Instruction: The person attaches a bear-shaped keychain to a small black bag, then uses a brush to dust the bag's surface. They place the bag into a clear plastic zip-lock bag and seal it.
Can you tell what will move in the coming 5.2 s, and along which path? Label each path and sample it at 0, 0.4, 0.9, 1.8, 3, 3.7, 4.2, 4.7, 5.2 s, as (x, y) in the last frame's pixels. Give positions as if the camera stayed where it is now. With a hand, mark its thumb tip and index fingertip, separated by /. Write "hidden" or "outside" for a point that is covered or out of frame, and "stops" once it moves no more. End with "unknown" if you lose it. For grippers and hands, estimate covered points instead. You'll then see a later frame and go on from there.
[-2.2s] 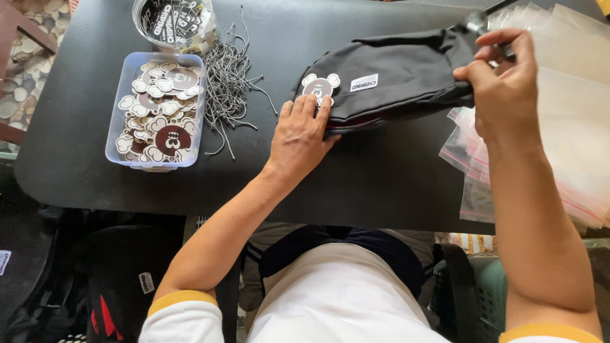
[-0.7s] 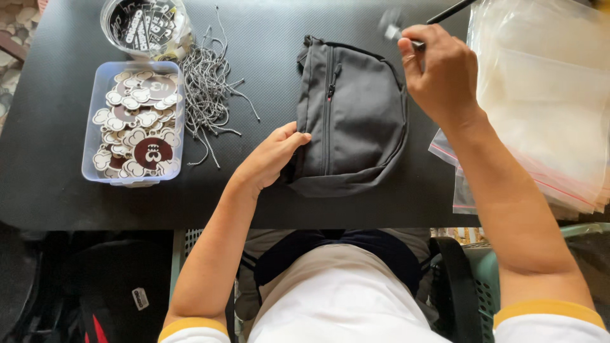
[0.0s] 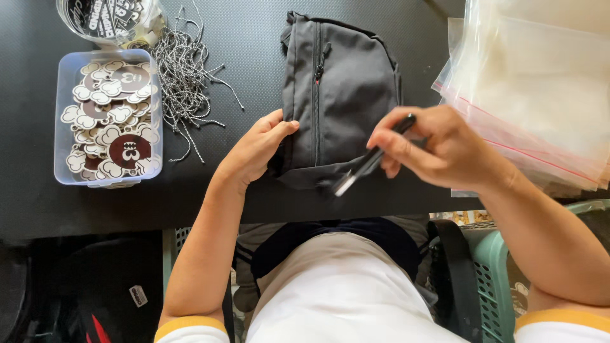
small black bag with bear tag: (339, 103) (338, 101) (341, 101) (342, 102) (374, 22) (342, 110) (335, 103) stops
black makeup brush: (367, 162) (403, 84) (370, 34) (410, 98) (527, 21) (372, 40) (368, 60) (420, 44) (412, 35)
left hand: (296, 123)/(305, 124) (298, 121)/(302, 126) (297, 120)/(305, 123) (305, 129)/(295, 132) (315, 69)/(347, 54) (278, 78)/(299, 69) (273, 77)/(293, 69) (277, 81)/(291, 73) (274, 83)/(292, 70)
right hand: (382, 139)/(377, 159) (405, 76)/(404, 79) (378, 33)/(376, 32) (440, 81)/(436, 91) (607, 7)/(568, 16) (396, 35)/(390, 27) (378, 49)/(375, 58) (416, 51)/(418, 64) (417, 64)/(411, 47)

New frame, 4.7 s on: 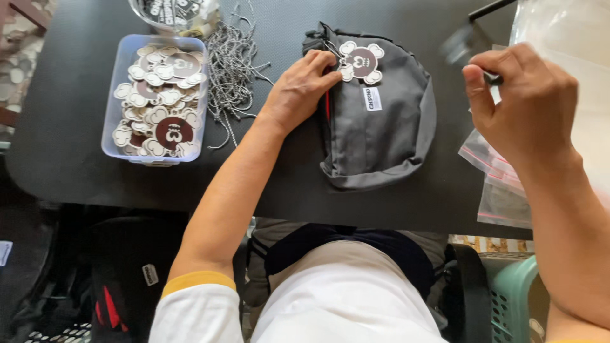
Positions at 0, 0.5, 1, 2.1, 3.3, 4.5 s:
black makeup brush: (479, 67) (462, 57) (461, 88) stops
black rectangular logo sticker: hidden hidden hidden hidden (385, 86) (387, 123)
left hand: (319, 85)/(336, 78) (316, 86)/(336, 76) (204, 6)/(193, 0) outside (371, 108)/(376, 104) (381, 195)/(375, 195)
right hand: (470, 73)/(469, 85) (461, 86)/(457, 69) (449, 111)/(454, 109) (432, 99)/(434, 92) (386, 82)/(387, 83) (540, 150)/(559, 133)

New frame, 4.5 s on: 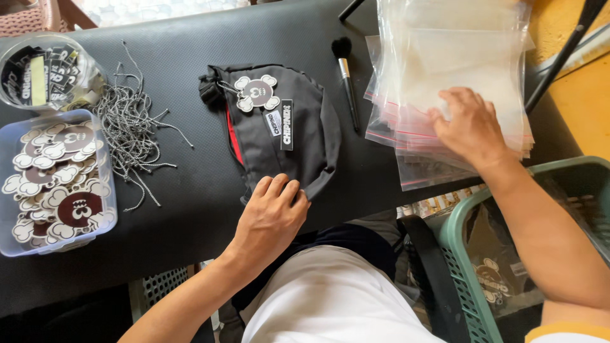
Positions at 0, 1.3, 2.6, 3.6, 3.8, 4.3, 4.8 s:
clear zip-lock bag: (462, 91) (414, 74) (298, 123) (256, 45) (256, 37) (252, 30) (244, 37)
left hand: (304, 196)/(298, 198) (261, 127)/(267, 108) (226, 72)/(232, 83) (193, 11)/(186, 14) (246, 42)/(228, 34) (210, 49)/(203, 41) (210, 63)/(204, 52)
right hand: (431, 110)/(441, 92) (435, 100)/(440, 105) (322, 196)/(304, 204) (282, 62)/(278, 58) (271, 43)/(269, 38) (295, 40)/(296, 34) (291, 51)/(283, 38)

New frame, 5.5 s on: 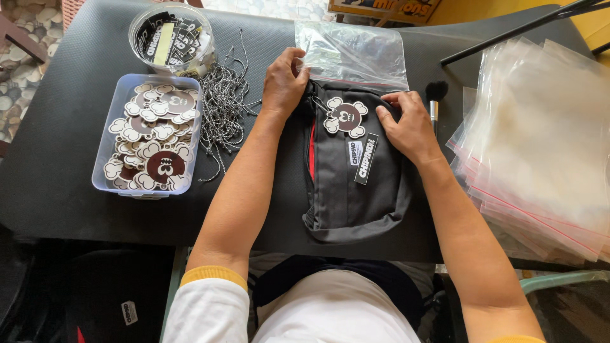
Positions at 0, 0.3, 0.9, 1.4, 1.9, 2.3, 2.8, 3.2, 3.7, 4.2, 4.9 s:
small black bag with bear tag: (356, 160) (359, 160) (364, 152) (360, 148) (352, 139) (353, 154) (355, 159) (350, 145) (351, 112) (348, 100) (359, 134)
clear zip-lock bag: (351, 55) (351, 56) (348, 52) (351, 53) (348, 55) (354, 66) (347, 67) (345, 70) (343, 67) (349, 69) (365, 95)
left hand: (307, 68)/(304, 55) (309, 71)/(307, 60) (307, 76)/(309, 62) (316, 82)/(319, 71) (305, 89)/(312, 77) (302, 110)/(309, 89) (304, 108)/(307, 89) (305, 109)/(309, 91) (305, 108)/(312, 94) (306, 106)/(313, 98) (299, 144)/(299, 120)
right hand: (379, 109)/(383, 100) (393, 108)/(394, 102) (409, 101)/(409, 98) (407, 96)/(409, 91) (389, 90)/(392, 83) (398, 113)/(413, 103) (367, 231)/(397, 164) (365, 213)/(383, 164) (375, 163)/(389, 120) (373, 161)/(387, 108) (363, 202)/(364, 190)

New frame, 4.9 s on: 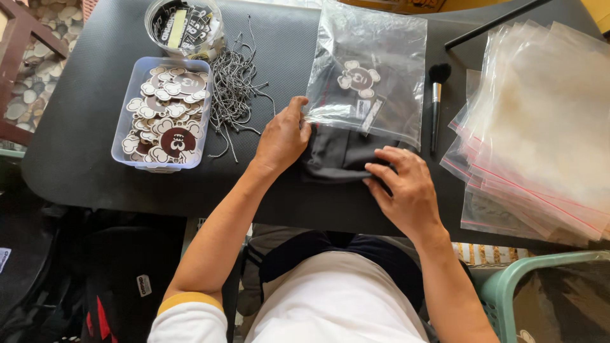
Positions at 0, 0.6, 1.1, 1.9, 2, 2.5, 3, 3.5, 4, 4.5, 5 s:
small black bag with bear tag: (362, 112) (361, 85) (361, 67) (361, 82) (361, 82) (360, 82) (361, 79) (361, 82) stops
clear zip-lock bag: (369, 76) (365, 67) (364, 67) (362, 82) (362, 82) (362, 85) (362, 83) (363, 86) stops
left hand: (306, 125)/(305, 102) (311, 123)/(310, 103) (311, 123)/(312, 103) (326, 141)/(328, 137) (324, 140)/(329, 136) (331, 145)/(336, 141) (337, 139)/(338, 144) (341, 148)/(341, 157) (340, 150)/(342, 157) (338, 151)/(347, 157) (342, 150)/(340, 162)
right hand: (366, 179)/(368, 166) (350, 152)/(347, 145) (352, 129)/(364, 104) (392, 151)/(397, 134) (405, 151)/(409, 136) (407, 153)/(419, 140) (392, 143)/(398, 130) (417, 164)/(425, 145) (417, 154)/(422, 143) (416, 158)/(418, 154) (415, 166)/(409, 158)

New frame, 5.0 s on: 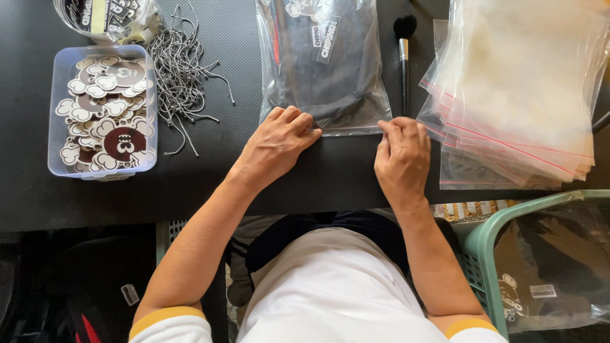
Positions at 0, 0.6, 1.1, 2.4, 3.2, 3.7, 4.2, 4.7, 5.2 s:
left hand: (309, 128)/(309, 142) (310, 131)/(312, 139) (312, 130)/(314, 137) (321, 130)/(324, 133) (320, 131)/(324, 134) (319, 131)/(323, 135) (320, 133)/(325, 134) (289, 134)/(293, 130) (281, 131)/(283, 134)
right hand: (388, 135)/(381, 127) (385, 142)/(375, 126) (383, 146)/(371, 128) (382, 145)/(371, 126) (384, 143)/(374, 127) (375, 147)/(363, 128) (365, 152)/(350, 128) (361, 149)/(347, 127) (359, 146)/(342, 131)

